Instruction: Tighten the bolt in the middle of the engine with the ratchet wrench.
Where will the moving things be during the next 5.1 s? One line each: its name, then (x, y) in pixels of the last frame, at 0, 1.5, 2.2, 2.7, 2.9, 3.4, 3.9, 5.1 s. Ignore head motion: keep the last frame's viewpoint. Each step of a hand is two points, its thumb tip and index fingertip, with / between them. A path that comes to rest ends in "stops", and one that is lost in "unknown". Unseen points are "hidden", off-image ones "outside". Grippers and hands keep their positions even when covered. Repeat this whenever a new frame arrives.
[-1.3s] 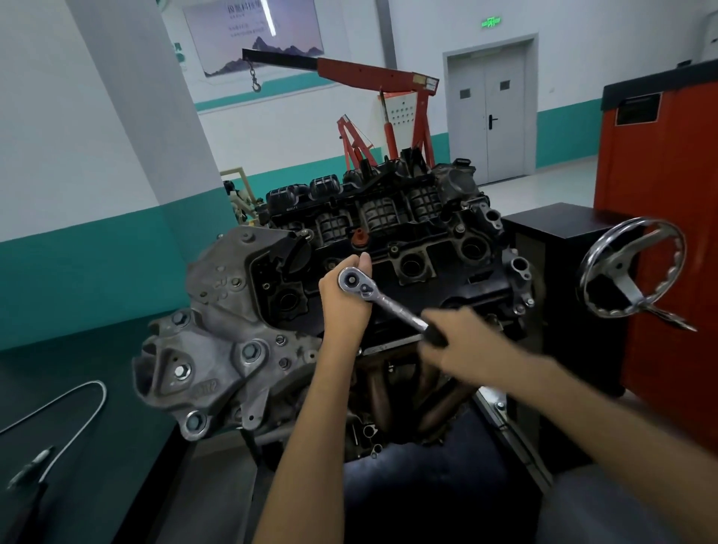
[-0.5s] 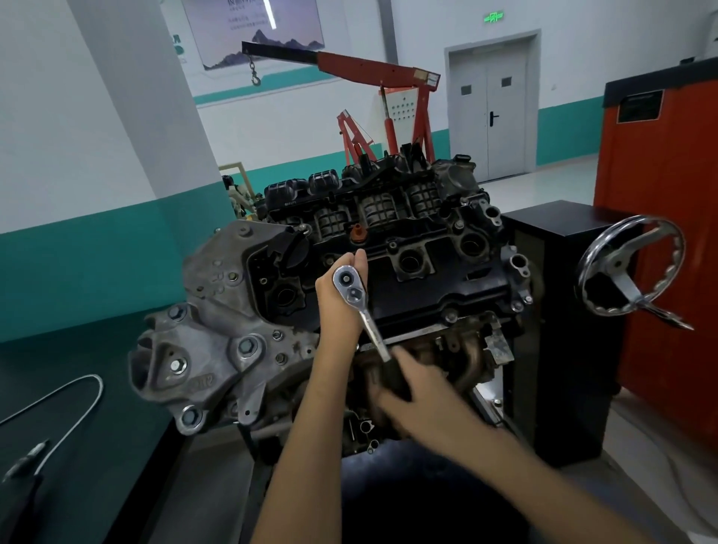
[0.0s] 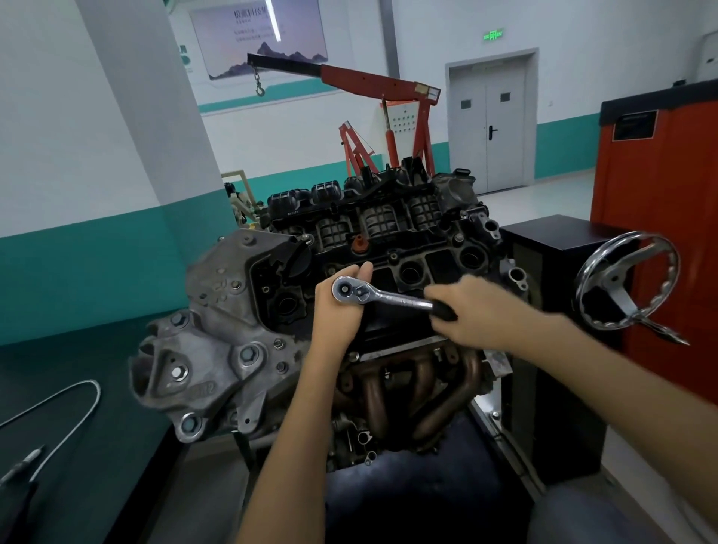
chrome ratchet wrench: (402, 301) (406, 298) (411, 292) (389, 330) (414, 289) (389, 326) (383, 341) (412, 289)
left hand: (370, 264)/(352, 298) (377, 267)/(358, 298) (384, 270)/(362, 297) (376, 275)/(353, 297) (387, 274)/(363, 297) (376, 275)/(355, 297) (370, 262)/(355, 294) (391, 271)/(369, 301)
right hand: (428, 315)/(434, 314) (440, 307)/(439, 306) (444, 298)/(446, 298) (409, 373)/(412, 369) (447, 297)/(457, 296) (403, 368)/(404, 365) (387, 399)/(385, 388) (443, 297)/(453, 294)

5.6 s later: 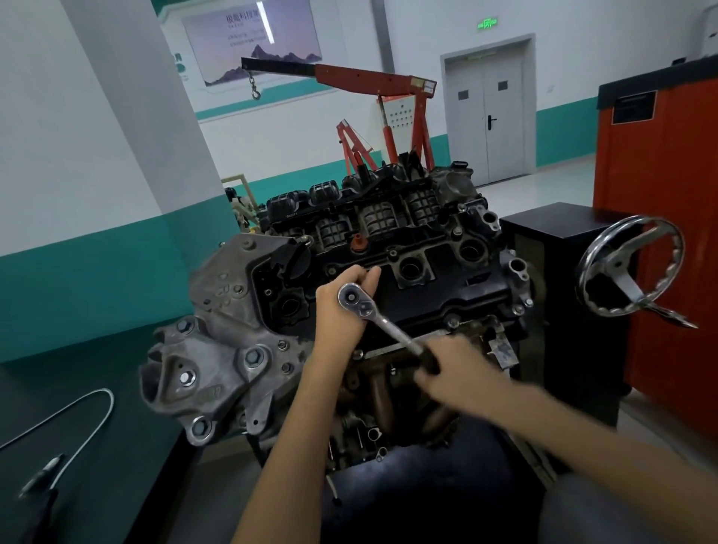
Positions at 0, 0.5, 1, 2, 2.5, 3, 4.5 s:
chrome ratchet wrench: (394, 330) (382, 336) (395, 296) (372, 336) (399, 308) (403, 289) (407, 285)
left hand: (377, 271)/(362, 301) (371, 257)/(363, 283) (370, 260)/(354, 292) (369, 261)/(352, 292) (366, 256)/(358, 287) (376, 263)/(363, 291) (377, 267)/(360, 299)
right hand: (411, 370)/(409, 364) (380, 397)/(381, 391) (427, 310)/(438, 307) (373, 390)/(379, 391) (425, 340)/(437, 339) (438, 302)/(440, 301) (440, 290)/(442, 286)

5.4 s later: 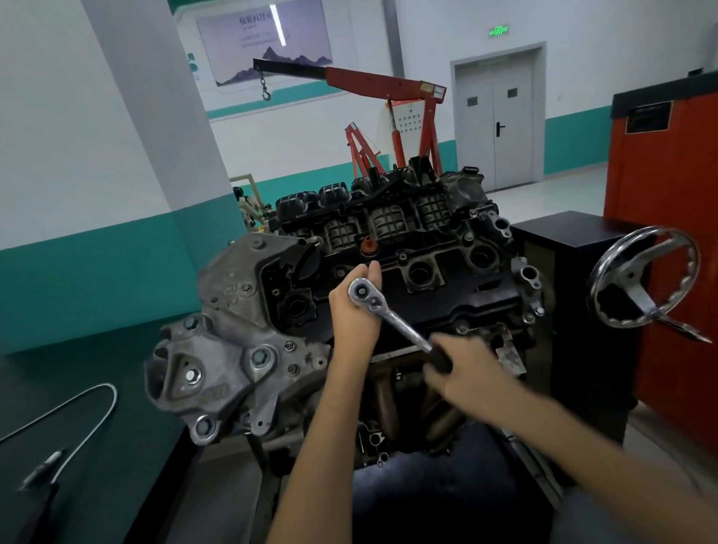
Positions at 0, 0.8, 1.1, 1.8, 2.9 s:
chrome ratchet wrench: (404, 328) (397, 335) (410, 313) (406, 316) (392, 345)
left hand: (376, 264)/(366, 293) (377, 263)/(378, 280) (388, 275)/(367, 297) (387, 277)/(364, 300) (375, 266)/(369, 293)
right hand: (421, 367)/(434, 369) (401, 386)/(402, 384) (440, 351)/(445, 352) (437, 349)/(432, 347) (396, 398)/(396, 387)

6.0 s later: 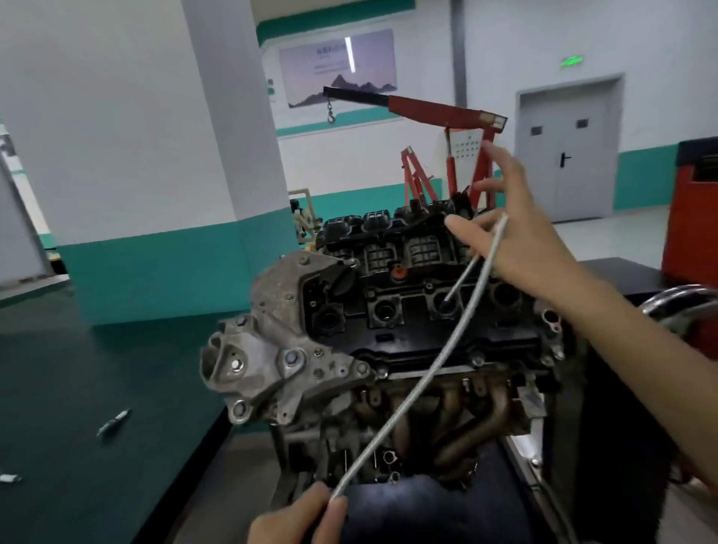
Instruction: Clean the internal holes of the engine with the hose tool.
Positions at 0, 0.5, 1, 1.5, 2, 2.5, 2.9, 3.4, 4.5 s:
flexible metal hose tool with black handle: (480, 286) (418, 313) (457, 341) (472, 364) (438, 360) (464, 283) (524, 235) (469, 275) (428, 271)
right hand: (447, 220)/(470, 147) (373, 229)/(400, 271) (408, 256)/(416, 284) (420, 279)/(425, 308) (404, 303)/(396, 317) (447, 273)/(430, 304) (526, 244)/(514, 285) (468, 278)/(465, 316) (419, 264)/(418, 299)

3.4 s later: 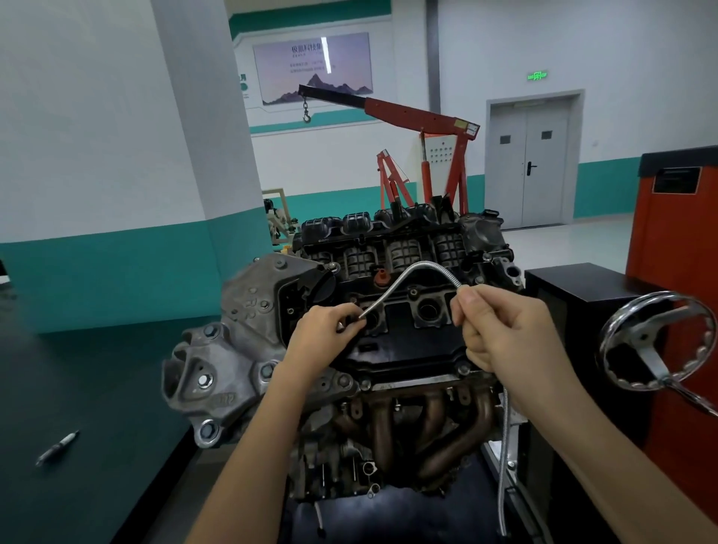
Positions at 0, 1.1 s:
flexible metal hose tool with black handle: (458, 283) (408, 277)
right hand: (460, 287)/(458, 329) (406, 270)/(406, 309)

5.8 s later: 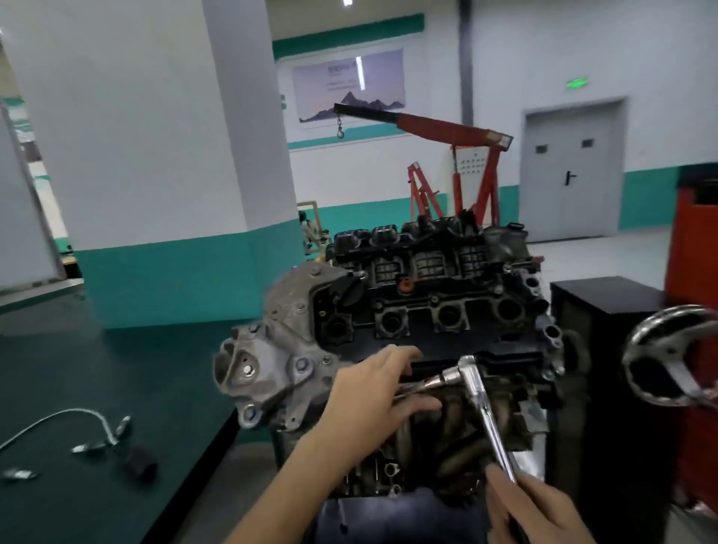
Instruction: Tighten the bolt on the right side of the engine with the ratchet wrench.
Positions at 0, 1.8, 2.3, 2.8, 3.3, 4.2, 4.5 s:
chrome ratchet wrench: (485, 409) (592, 409) (594, 400) (572, 411) (588, 402) (562, 321) (531, 302)
left hand: (434, 392)/(417, 352) (429, 450)/(403, 455) (443, 439)/(425, 455) (425, 410)/(415, 406) (432, 381)/(430, 399) (473, 324)/(469, 304) (472, 316)/(471, 302)

